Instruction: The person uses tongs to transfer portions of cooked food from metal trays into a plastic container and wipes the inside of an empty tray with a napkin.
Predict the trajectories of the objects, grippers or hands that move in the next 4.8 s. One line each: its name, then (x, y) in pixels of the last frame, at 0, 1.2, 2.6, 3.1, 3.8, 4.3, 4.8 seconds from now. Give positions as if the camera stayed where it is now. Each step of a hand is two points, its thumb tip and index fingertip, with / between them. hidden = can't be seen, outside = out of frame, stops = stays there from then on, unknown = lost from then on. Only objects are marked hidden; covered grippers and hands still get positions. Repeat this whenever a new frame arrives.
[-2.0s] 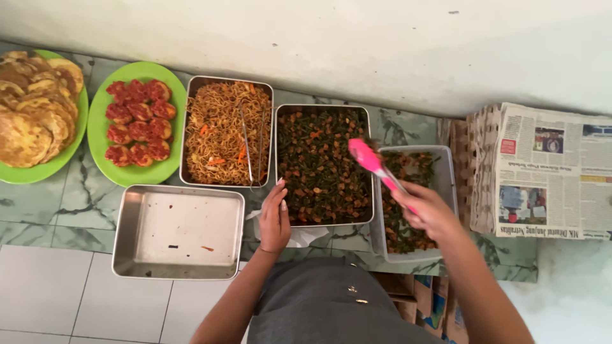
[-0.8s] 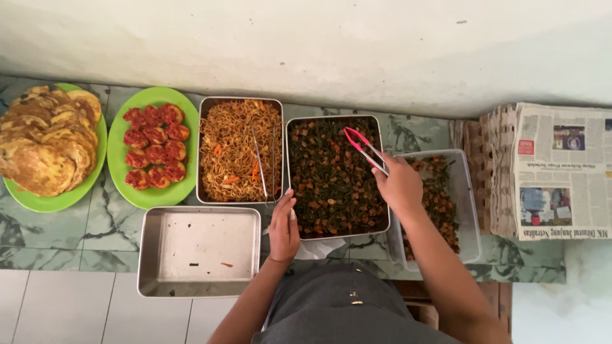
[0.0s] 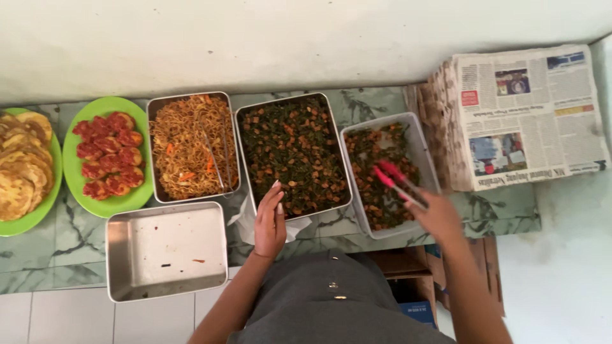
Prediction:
pink-tipped tongs: (402, 185) (398, 180) (395, 180) (344, 166) (333, 176) (326, 192) (342, 182)
left hand: (280, 205)/(281, 192) (311, 233)/(313, 219) (274, 223)/(275, 209) (263, 209)/(265, 197) (262, 200)/(265, 189) (258, 202)/(258, 189) (322, 242)/(330, 234)
right hand: (405, 204)/(414, 190) (398, 197)/(409, 161) (408, 196)/(402, 187) (349, 187)/(354, 173) (342, 197)/(347, 176) (336, 209)/(341, 188) (352, 204)/(357, 178)

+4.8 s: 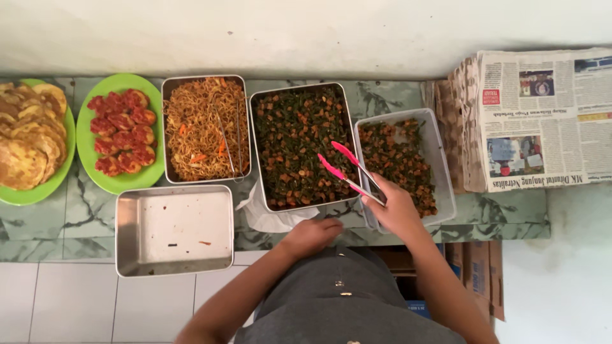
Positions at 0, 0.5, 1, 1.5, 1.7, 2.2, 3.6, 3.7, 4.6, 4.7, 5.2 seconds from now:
pink-tipped tongs: (356, 176) (415, 187) (417, 187) (426, 203) (412, 185) (410, 171) (403, 187) (407, 185) (326, 159) (315, 165) (312, 148)
left hand: (330, 236)/(339, 228) (331, 228)/(338, 219) (334, 227)/(343, 215) (337, 233)/(347, 221) (344, 223)/(353, 212) (329, 189)/(334, 180) (269, 192)/(272, 184) (265, 194)/(268, 186) (261, 198)/(261, 191) stops
right hand: (364, 199)/(371, 173) (421, 212)/(431, 187) (423, 205)/(431, 180) (437, 223)/(441, 191) (419, 204)/(427, 178) (413, 193)/(430, 164) (413, 199)/(406, 198) (419, 202)/(410, 194) (333, 181)/(335, 162) (324, 183)/(323, 165) (321, 167)/(321, 148)

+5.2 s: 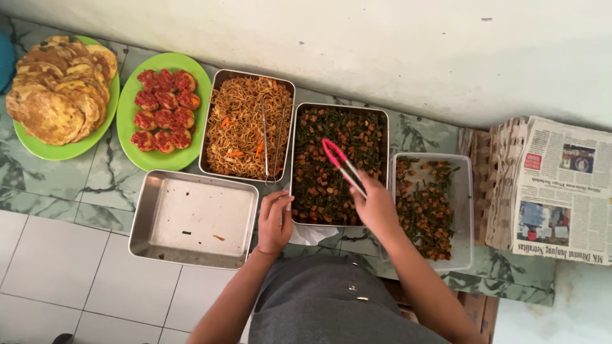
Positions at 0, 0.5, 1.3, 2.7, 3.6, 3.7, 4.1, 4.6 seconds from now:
pink-tipped tongs: (345, 168) (372, 196) (424, 215) (440, 240) (416, 209) (411, 207) (400, 199) (399, 199)
left hand: (286, 205)/(290, 197) (294, 204)/(298, 197) (375, 233)/(380, 223) (395, 247)/(383, 244) stops
right hand: (351, 188)/(354, 170) (383, 224)/(393, 200) (440, 231)/(432, 210) (459, 257)/(448, 228) (413, 231)/(438, 207) (408, 228)/(430, 205) (397, 219)/(411, 200) (402, 210)/(400, 214)

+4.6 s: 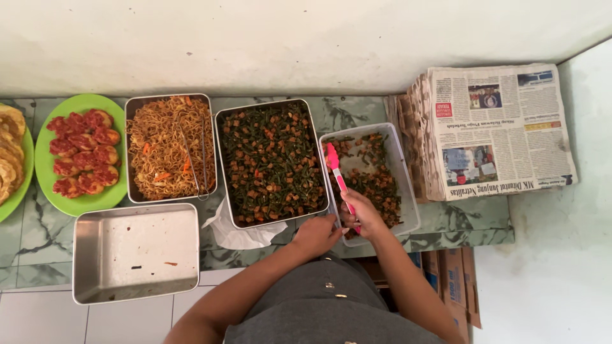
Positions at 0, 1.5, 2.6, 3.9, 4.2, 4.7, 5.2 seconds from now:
pink-tipped tongs: (340, 182) (322, 203) (281, 203) (391, 228) (393, 208) (378, 186) (365, 178)
left hand: (346, 231)/(332, 226) (241, 227)/(226, 211) (235, 227)/(228, 210) (276, 205)/(274, 200) (272, 203)/(269, 199) (282, 201)/(280, 196) (283, 199)/(281, 194)
right hand: (344, 191)/(345, 196) (337, 220)/(327, 215) (291, 224)/(294, 198) (408, 239)/(399, 223) (401, 228)/(409, 208) (375, 203)/(396, 196) (369, 199)/(379, 180)

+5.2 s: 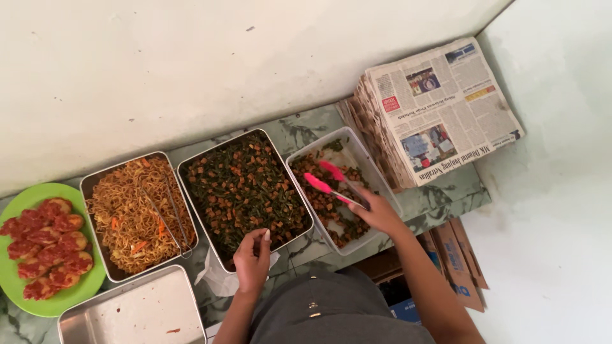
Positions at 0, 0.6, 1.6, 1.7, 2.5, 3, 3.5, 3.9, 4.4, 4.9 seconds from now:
pink-tipped tongs: (341, 189) (323, 187) (330, 203) (334, 202) (264, 196) (290, 201) (355, 229) (349, 207) (348, 212) (343, 217)
white paper napkin: (221, 278) (221, 278) (221, 278) (221, 278) (221, 278) (221, 278) (221, 278) (221, 278) (221, 278) (229, 300)
left hand: (268, 235)/(264, 231) (269, 234)/(266, 230) (267, 236)/(265, 232) (264, 237)/(261, 233) (226, 252)/(224, 250) (228, 253)/(225, 251) (259, 246)/(253, 243) (249, 271)/(240, 270) (248, 285)/(223, 278) (229, 280)/(221, 276)
right hand: (351, 209)/(356, 187) (330, 208)/(340, 179) (343, 212)/(334, 214) (348, 211)/(337, 213) (277, 214)/(281, 190) (306, 222)/(303, 196) (372, 245)/(361, 212) (361, 226)/(363, 194) (355, 239)/(370, 207) (348, 230)/(348, 205)

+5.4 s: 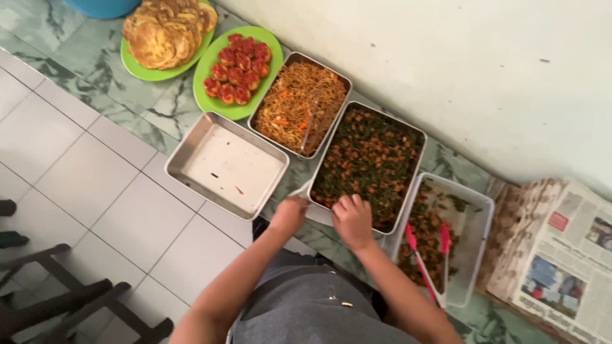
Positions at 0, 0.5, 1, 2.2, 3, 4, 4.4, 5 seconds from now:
white paper napkin: (314, 207) (252, 175) (199, 135) (152, 114) (134, 165) (188, 134) (154, 134) (150, 148)
empty metal tray: (228, 165) (228, 165) (216, 171) (243, 172) stops
left hand: (303, 209)/(309, 204) (272, 209)/(276, 203) (210, 189)/(194, 168) (178, 172)/(199, 168) (182, 172)/(202, 168) stops
right hand: (335, 210)/(336, 208) (330, 205)/(333, 202) (267, 177)/(267, 162) (235, 155)/(226, 142) (228, 196)/(219, 196) (266, 164)/(256, 149) (241, 163)/(229, 157) (244, 171)/(230, 171)

